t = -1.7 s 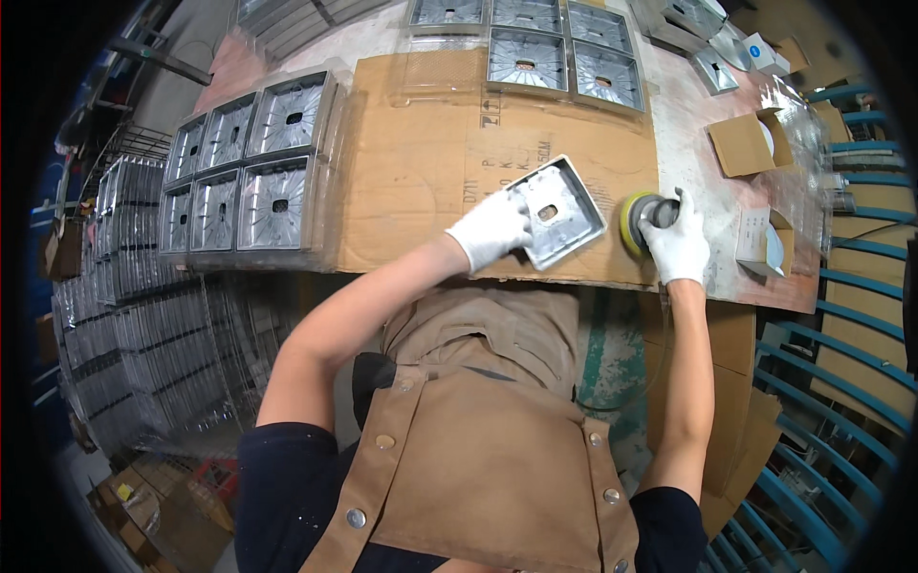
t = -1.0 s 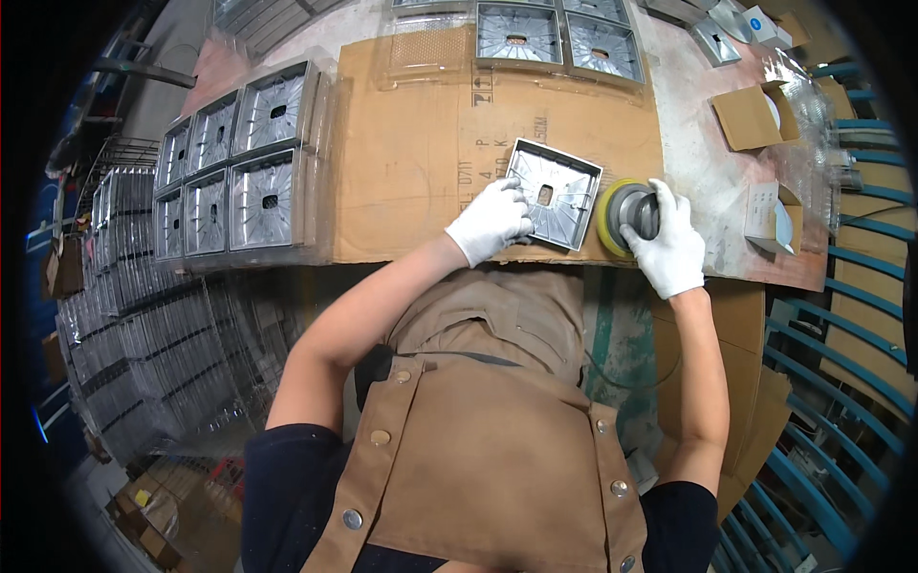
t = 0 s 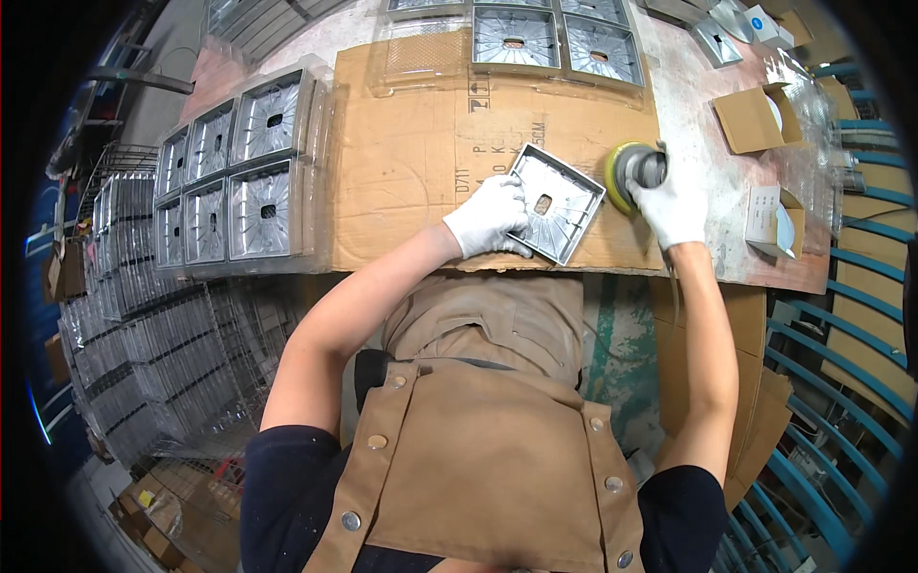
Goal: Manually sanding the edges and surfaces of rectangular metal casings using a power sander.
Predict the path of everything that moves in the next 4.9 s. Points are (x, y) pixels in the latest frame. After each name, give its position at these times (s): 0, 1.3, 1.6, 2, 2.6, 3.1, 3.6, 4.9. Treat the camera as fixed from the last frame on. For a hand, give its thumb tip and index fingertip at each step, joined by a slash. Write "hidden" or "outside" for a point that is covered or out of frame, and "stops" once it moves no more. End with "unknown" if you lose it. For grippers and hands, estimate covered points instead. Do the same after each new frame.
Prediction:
square metal casing: (549, 205) (522, 171) (520, 167) (555, 210) (544, 222) (551, 216) hidden (526, 210)
power sander with yellow pad: (635, 175) (637, 215) (639, 213) (639, 213) (638, 212) (666, 221) (524, 219) (523, 244)
left hand: (524, 260)/(517, 232) (493, 219)/(502, 203) (480, 200)/(493, 189) (498, 215)/(514, 203) (529, 276)/(536, 264) (493, 168)/(508, 202) (505, 176)/(510, 204) (505, 169)/(515, 205)
right hand: (634, 178)/(660, 139) (635, 215)/(669, 187) (635, 215)/(669, 187) (635, 211)/(668, 186) (634, 210)/(668, 186) (662, 221)/(700, 189) (550, 249)/(525, 189) (540, 269)/(531, 209)

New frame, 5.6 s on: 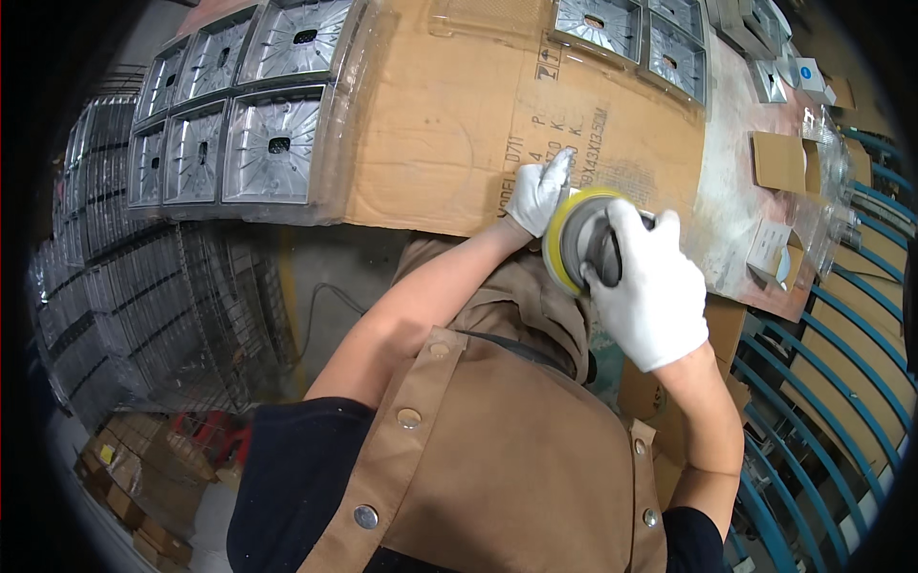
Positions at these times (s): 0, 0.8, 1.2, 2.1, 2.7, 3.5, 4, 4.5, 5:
square metal casing: (572, 192) (574, 201) (600, 219) (583, 213) (593, 216) (581, 216) (594, 222) (601, 216) (589, 213)
power sander with yellow pad: (591, 241) (595, 250) (672, 240) (677, 245) (682, 254) (655, 231) (676, 234) (688, 226) (692, 236)
left hand: (568, 153)/(565, 193) (566, 157)/(564, 195) (568, 155)/(567, 190) (548, 144)/(551, 181) (554, 150)/(557, 184) (557, 153)/(560, 189) (555, 156)/(559, 190) (555, 150)/(556, 188) (547, 152)/(547, 188)
right hand: (600, 270)/(613, 213) (600, 279)/(612, 219) (677, 250)/(704, 210) (675, 259)/(703, 216) (681, 269)/(719, 224) (669, 217)/(690, 192) (685, 216)/(704, 195) (688, 224)/(724, 212) (686, 239)/(731, 220)

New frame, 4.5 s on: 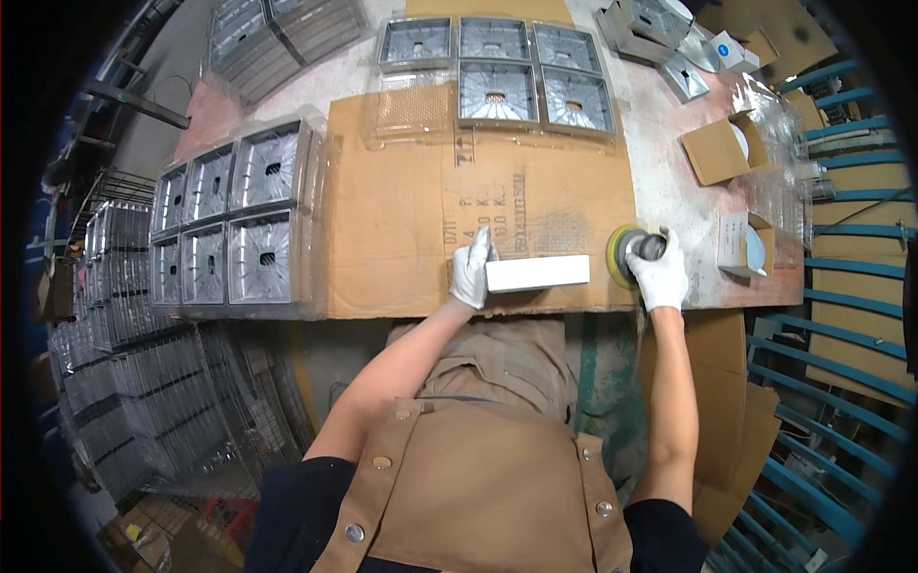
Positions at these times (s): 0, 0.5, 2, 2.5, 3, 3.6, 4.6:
square metal casing: (538, 272) (530, 273) (536, 259) (538, 257) (510, 263) (517, 267) (546, 261)
power sander with yellow pad: (634, 254) (636, 261) (638, 262) (635, 255) (538, 258) (552, 252) (625, 238)
left hand: (483, 226)/(492, 259) (477, 230)/(488, 262) (530, 292)/(508, 258) (508, 261)/(516, 260) (518, 282)/(515, 255) (528, 285)/(521, 261) (523, 290)/(526, 264)
right hand: (632, 252)/(665, 227) (633, 267)/(669, 231) (636, 264)/(663, 233) (632, 265)/(662, 210) (544, 272)/(543, 227) (559, 265)/(562, 215) (629, 239)/(649, 190)

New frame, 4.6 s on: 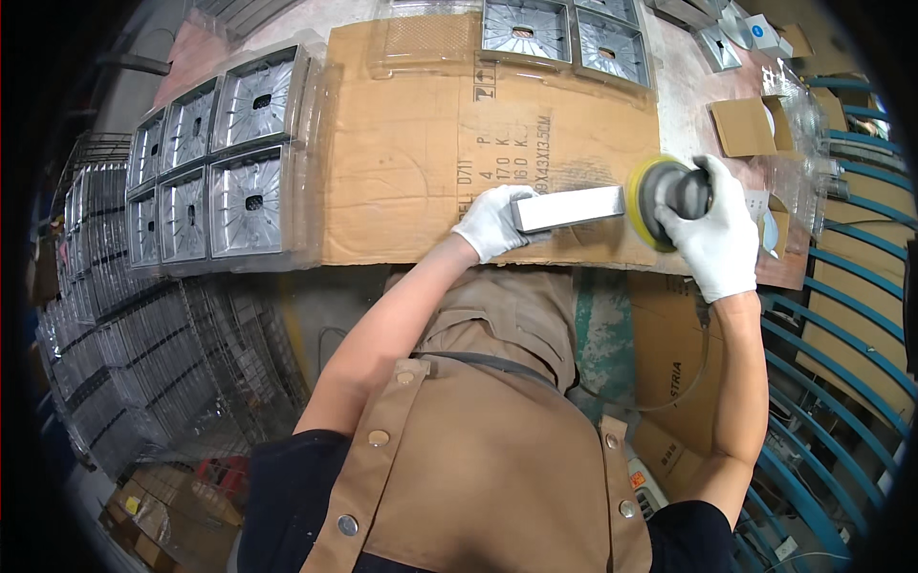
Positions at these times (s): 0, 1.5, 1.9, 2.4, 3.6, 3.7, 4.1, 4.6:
square metal casing: (569, 209) (555, 210) (519, 214) (568, 211) (612, 189) (580, 199) (573, 202) (563, 205)
power sander with yellow pad: (667, 199) (624, 212) (563, 209) (667, 243) (561, 233) (564, 245) (580, 253) (652, 199)
right hand: (671, 201)/(698, 155) (629, 232)/(652, 179) (573, 234)/(577, 176) (662, 251)/(708, 209) (577, 264)/(568, 202) (579, 276)/(569, 215) (596, 280)/(591, 226) (654, 210)/(676, 166)

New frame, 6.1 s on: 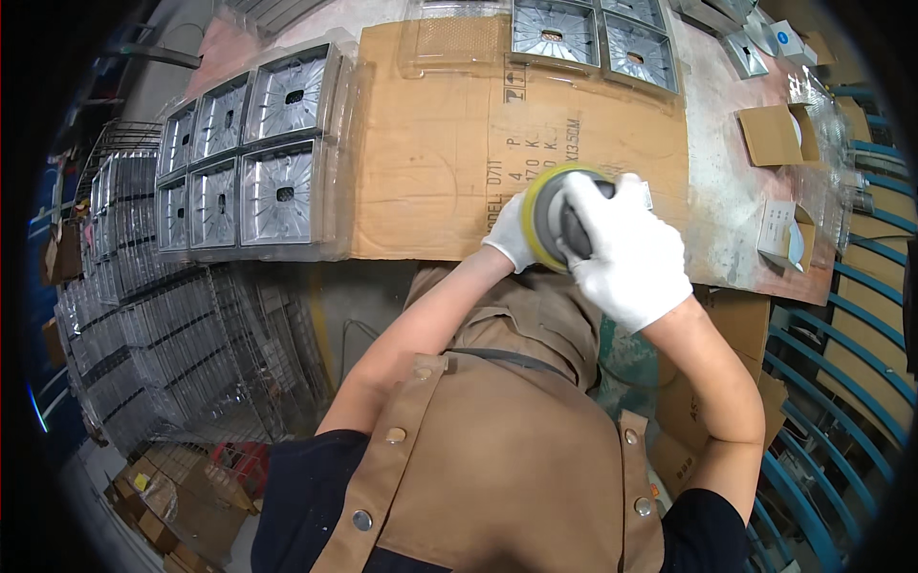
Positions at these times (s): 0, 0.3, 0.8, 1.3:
power sander with yellow pad: (567, 216) (586, 212) (579, 209) (637, 192)
right hand: (578, 247)/(572, 191) (595, 235)/(601, 177) (593, 231)/(592, 165) (638, 204)/(657, 150)

